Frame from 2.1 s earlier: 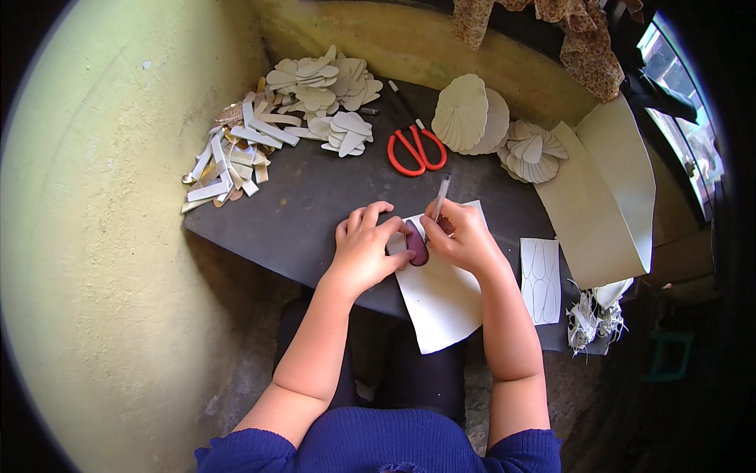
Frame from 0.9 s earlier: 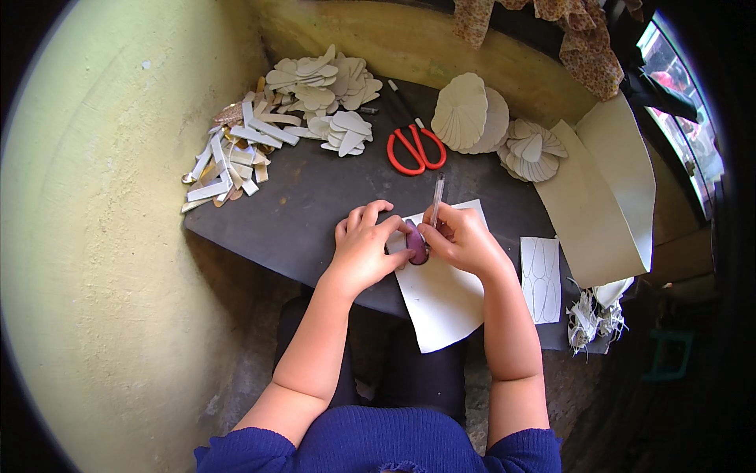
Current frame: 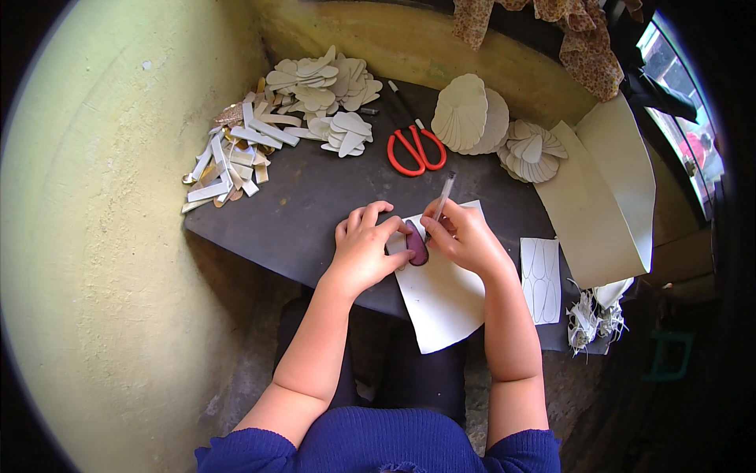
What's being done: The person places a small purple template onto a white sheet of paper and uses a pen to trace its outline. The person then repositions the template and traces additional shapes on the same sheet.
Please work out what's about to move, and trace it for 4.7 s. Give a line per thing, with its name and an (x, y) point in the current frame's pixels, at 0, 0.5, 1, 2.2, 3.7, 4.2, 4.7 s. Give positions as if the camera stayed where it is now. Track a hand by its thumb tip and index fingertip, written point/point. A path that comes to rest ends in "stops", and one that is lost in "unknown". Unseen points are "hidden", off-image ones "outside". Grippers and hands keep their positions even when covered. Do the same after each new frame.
clear pen with black ends: (443, 199) (443, 209) (436, 211) (442, 218) (434, 225) (455, 210) (440, 232)
right hand: (425, 224)/(428, 222) (425, 221)/(428, 218) (424, 238)/(433, 234) (426, 245)/(435, 239) (422, 252)/(426, 244) (429, 231)/(435, 226) (423, 264)/(426, 251)

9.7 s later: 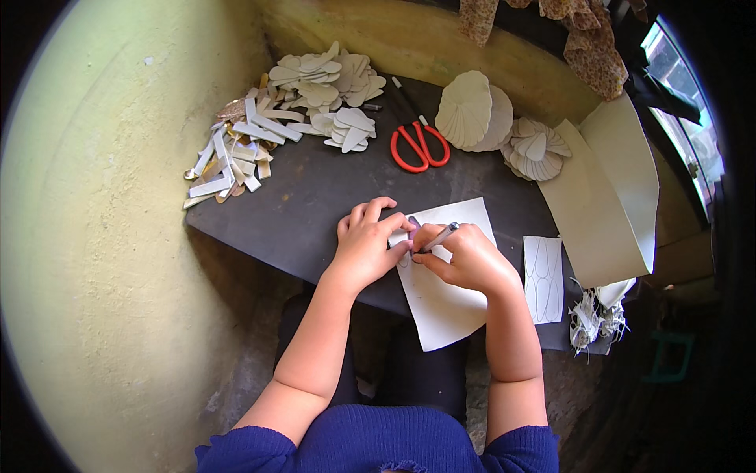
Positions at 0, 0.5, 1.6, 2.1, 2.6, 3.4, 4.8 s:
clear pen with black ends: (439, 238) (438, 234) (437, 231) (436, 220) (429, 222) stops
left hand: (403, 248)/(404, 231) (405, 248)/(404, 231) (395, 242)/(403, 230) (408, 262)/(407, 228) (413, 264)/(406, 229) stops
right hand: (421, 260)/(422, 251) (421, 259)/(422, 250) (419, 252)/(424, 246) (419, 247)/(421, 222) (416, 250)/(423, 231) (420, 246)/(423, 233) (416, 241)/(419, 226)

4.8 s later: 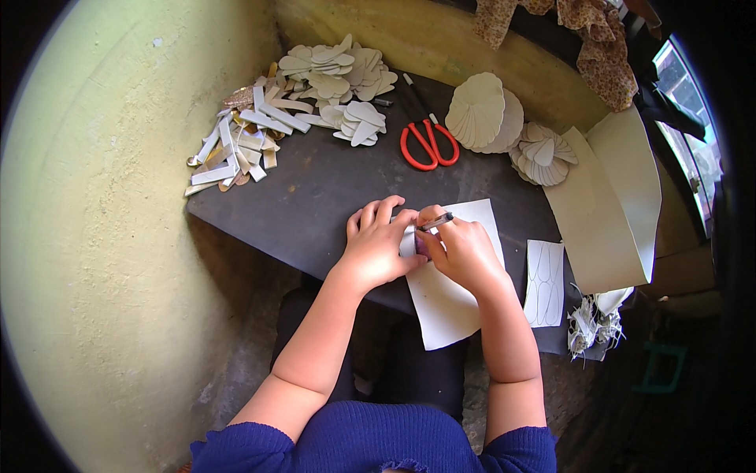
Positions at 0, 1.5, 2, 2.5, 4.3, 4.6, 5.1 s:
clear pen with black ends: (435, 223) (436, 216) (439, 213) (438, 212) stops
right hand: (421, 239)/(425, 224) (421, 236)/(424, 222) (423, 230)/(425, 218) (424, 229)/(426, 220) (423, 222)/(432, 215) stops

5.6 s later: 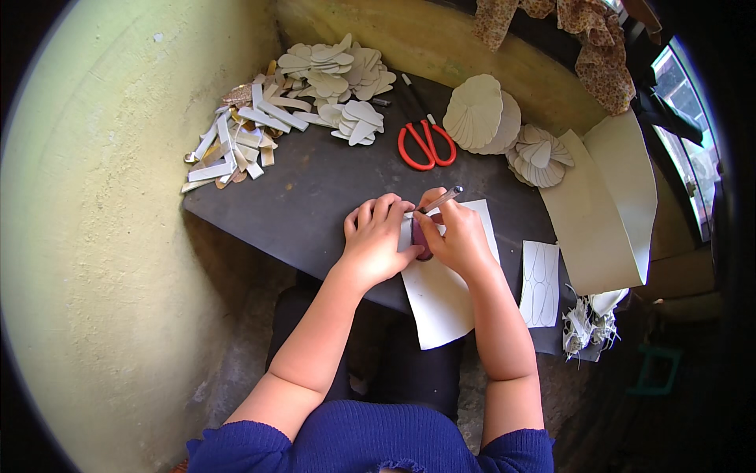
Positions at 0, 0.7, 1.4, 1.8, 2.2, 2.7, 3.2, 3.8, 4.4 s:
small purple template: (421, 238) (421, 237) (421, 238) (422, 238) (420, 238) (417, 240) (426, 186) (445, 220) (433, 230)
clear pen with black ends: (439, 201) (440, 201) (455, 192) (470, 186) (461, 187) (487, 182) (480, 218) (475, 227) (462, 243)
left hand: (417, 252)/(407, 207) (416, 253)/(406, 209) (417, 254)/(408, 213) (421, 264)/(411, 213) (418, 266)/(409, 215) (423, 238)/(407, 220) (409, 200)/(410, 183) (425, 216)/(420, 216) (413, 222)/(416, 214)
right hand: (420, 216)/(426, 206) (421, 217)/(426, 205) (433, 214)/(442, 202) (445, 203)/(456, 194) (436, 207)/(447, 197) (455, 189)/(459, 183) (457, 200)/(457, 190) (447, 222)/(456, 211) (437, 234)/(448, 221)

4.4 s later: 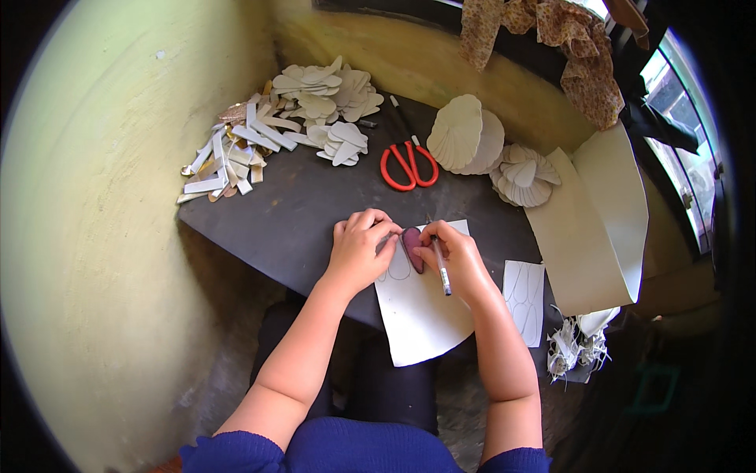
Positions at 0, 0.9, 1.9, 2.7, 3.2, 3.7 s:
clear pen with black ends: (441, 263) (432, 264) (432, 262) (467, 215) (458, 220) (457, 222)
left hand: (393, 241)/(397, 234) (394, 244)/(401, 233) (394, 251)/(403, 245) (408, 262)/(403, 248) (410, 264)/(403, 248) unknown
right hand: (416, 253)/(427, 242) (415, 259)/(425, 237) (415, 258)/(423, 237) (436, 221)/(434, 218) (428, 229)/(434, 224) (428, 231)/(434, 224)

